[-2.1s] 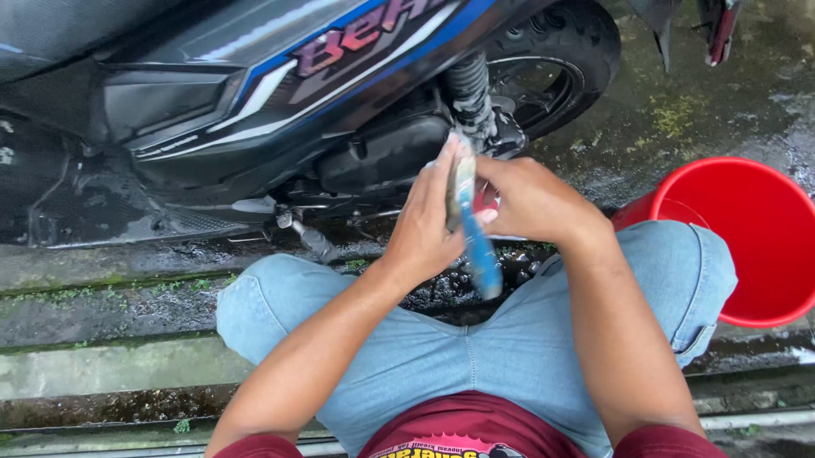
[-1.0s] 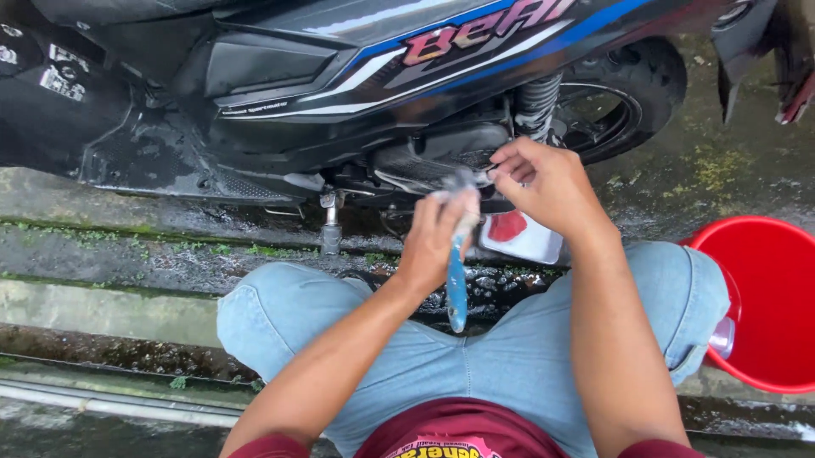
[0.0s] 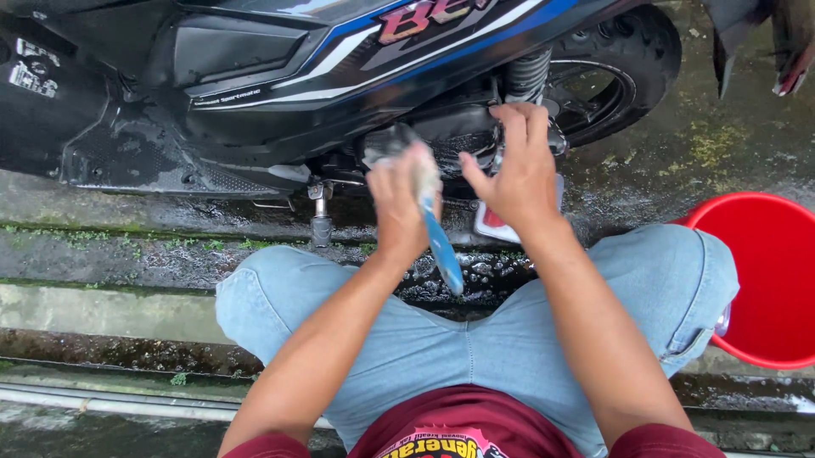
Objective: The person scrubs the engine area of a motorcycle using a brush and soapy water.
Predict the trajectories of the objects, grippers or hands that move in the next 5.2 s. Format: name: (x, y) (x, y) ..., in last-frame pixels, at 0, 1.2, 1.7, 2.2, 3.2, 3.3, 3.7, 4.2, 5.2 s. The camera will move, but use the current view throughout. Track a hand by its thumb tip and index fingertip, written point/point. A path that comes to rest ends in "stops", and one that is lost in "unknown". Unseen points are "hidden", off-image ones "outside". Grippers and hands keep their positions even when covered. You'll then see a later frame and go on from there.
blue-handled paintbrush: (429, 214) (417, 203) (427, 204) (459, 219) (447, 222) (430, 214) (379, 184) (390, 188) (446, 215)
left hand: (437, 184)/(419, 147) (437, 172)/(416, 138) (431, 172)/(421, 126) (461, 187)/(484, 157) (463, 198)/(469, 154) (440, 186)/(434, 146) (405, 162)/(387, 125) (414, 159)/(401, 126) (467, 206)/(478, 156)
right hand: (461, 158)/(492, 110) (459, 178)/(490, 112) (463, 179)/(488, 109) (464, 169)/(495, 110) (460, 172)/(498, 106) (461, 176)/(497, 105) (465, 181)/(504, 105) (465, 181)/(506, 106) (490, 194)/(503, 105)

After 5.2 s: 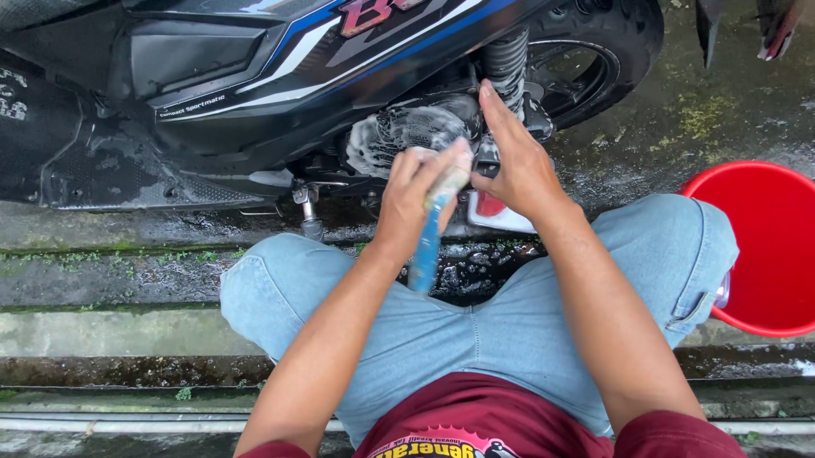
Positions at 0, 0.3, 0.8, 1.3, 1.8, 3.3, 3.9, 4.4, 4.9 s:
blue-handled paintbrush: (434, 206) (431, 206) (411, 191) (456, 203) (422, 202) (378, 188) (383, 192) (385, 186) (391, 198)
left hand: (455, 195)/(461, 143) (447, 186)/(446, 137) (422, 171)/(413, 124) (476, 187)/(481, 135) (433, 179)/(420, 135) (379, 160)/(335, 140) (389, 168)/(348, 145) (397, 167)/(346, 151) (405, 173)/(356, 158)

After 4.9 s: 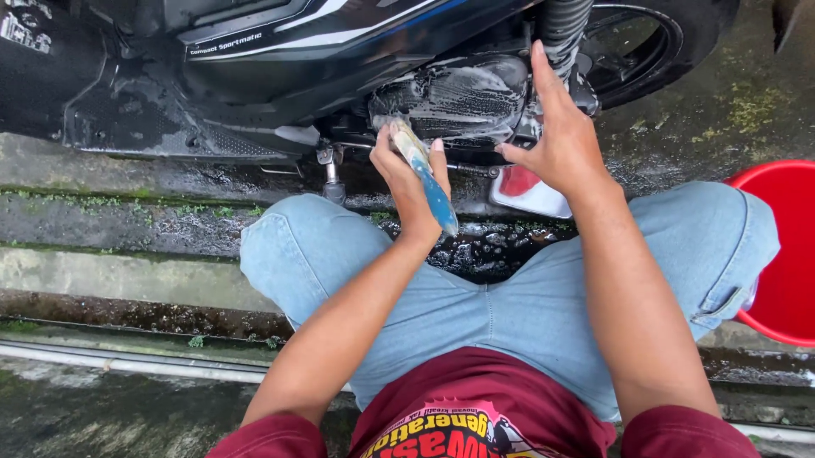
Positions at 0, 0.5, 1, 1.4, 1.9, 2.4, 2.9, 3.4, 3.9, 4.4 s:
blue-handled paintbrush: (422, 172) (442, 175) (453, 178) (450, 177) (437, 165) (461, 183) (463, 184) (450, 179) (445, 171) (464, 188)
left hand: (439, 146)/(389, 125) (459, 151)/(415, 121) (467, 148)/(424, 122) (463, 146)/(424, 116) (456, 144)/(403, 117) (476, 158)/(442, 123) (478, 161)/(448, 119) (463, 152)/(423, 121) (461, 151)/(414, 124) (479, 166)/(447, 127)

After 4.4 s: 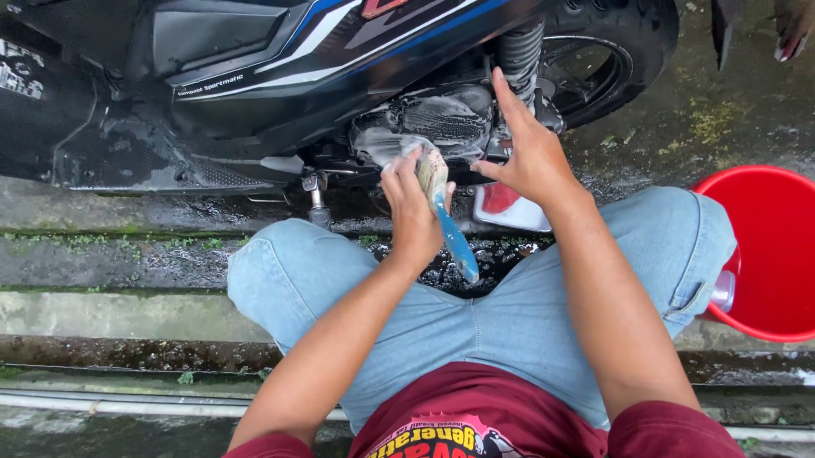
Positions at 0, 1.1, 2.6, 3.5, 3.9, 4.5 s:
blue-handled paintbrush: (439, 204) (440, 205) (448, 205) (447, 209) (410, 189) (461, 206)
left hand: (452, 183)/(419, 148) (456, 180)/(417, 152) (461, 182)/(427, 150) (433, 206)/(435, 151) (421, 167)/(379, 143) (489, 188)/(450, 148)
right hand: (483, 173)/(497, 73) (490, 167)/(503, 75) (488, 168)/(498, 77) (487, 167)/(497, 77) (486, 167)/(495, 80) (470, 199)/(482, 165)

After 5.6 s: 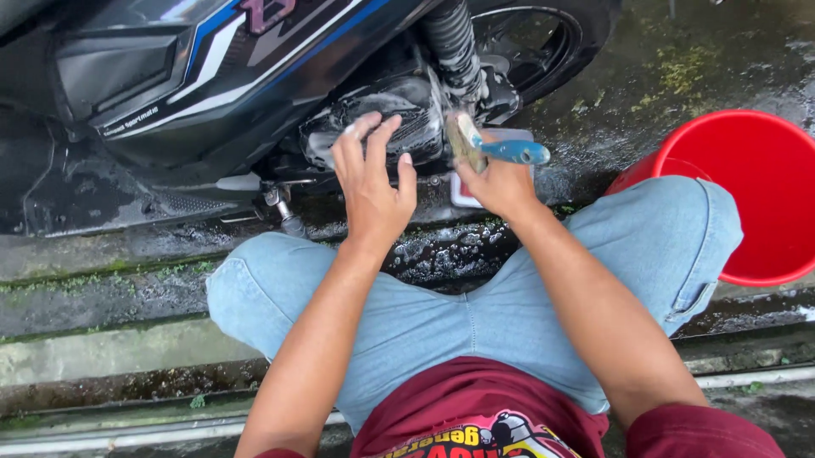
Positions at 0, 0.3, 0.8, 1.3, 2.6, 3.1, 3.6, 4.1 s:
blue-handled paintbrush: (484, 144) (484, 149) (486, 146) (498, 128) (480, 104) (509, 106) (505, 146) (510, 154)
left hand: (405, 155)/(401, 117) (387, 152)/(372, 98) (391, 154)/(378, 99) (391, 156)/(374, 100) (391, 157)/(371, 104) (390, 158)/(366, 103) (370, 158)/(366, 100) (367, 158)/(368, 101)
right hand: (456, 164)/(468, 141) (449, 165)/(466, 134) (451, 140)/(451, 106) (468, 132)/(459, 97) (465, 115)/(467, 83) (478, 135)/(502, 131) (470, 151)/(488, 135) (458, 153)/(479, 144)

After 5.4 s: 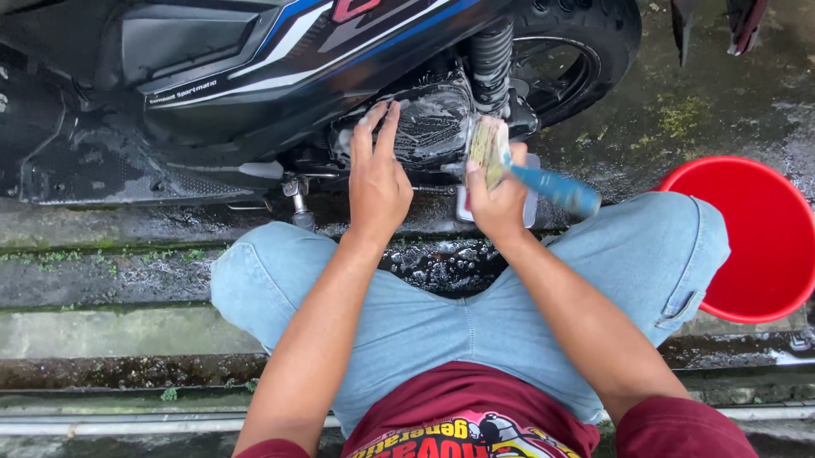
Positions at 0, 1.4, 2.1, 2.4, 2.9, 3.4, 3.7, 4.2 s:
blue-handled paintbrush: (516, 168) (440, 188) (430, 182) (384, 190) (366, 192) (420, 179) (434, 164) (391, 145)
left hand: (388, 157)/(399, 101) (355, 144)/(370, 126) (315, 137)/(319, 117) (317, 135)/(330, 121) (321, 146)/(335, 153) (361, 157)/(334, 136) (335, 145)/(331, 130) (347, 136)/(343, 126)
right hand: (472, 162)/(492, 158) (417, 179)/(426, 165) (407, 175)/(418, 161) (378, 193)/(382, 176) (374, 193)/(372, 178) (398, 166)/(405, 163) (401, 154)/(418, 143) (369, 158)/(389, 140)

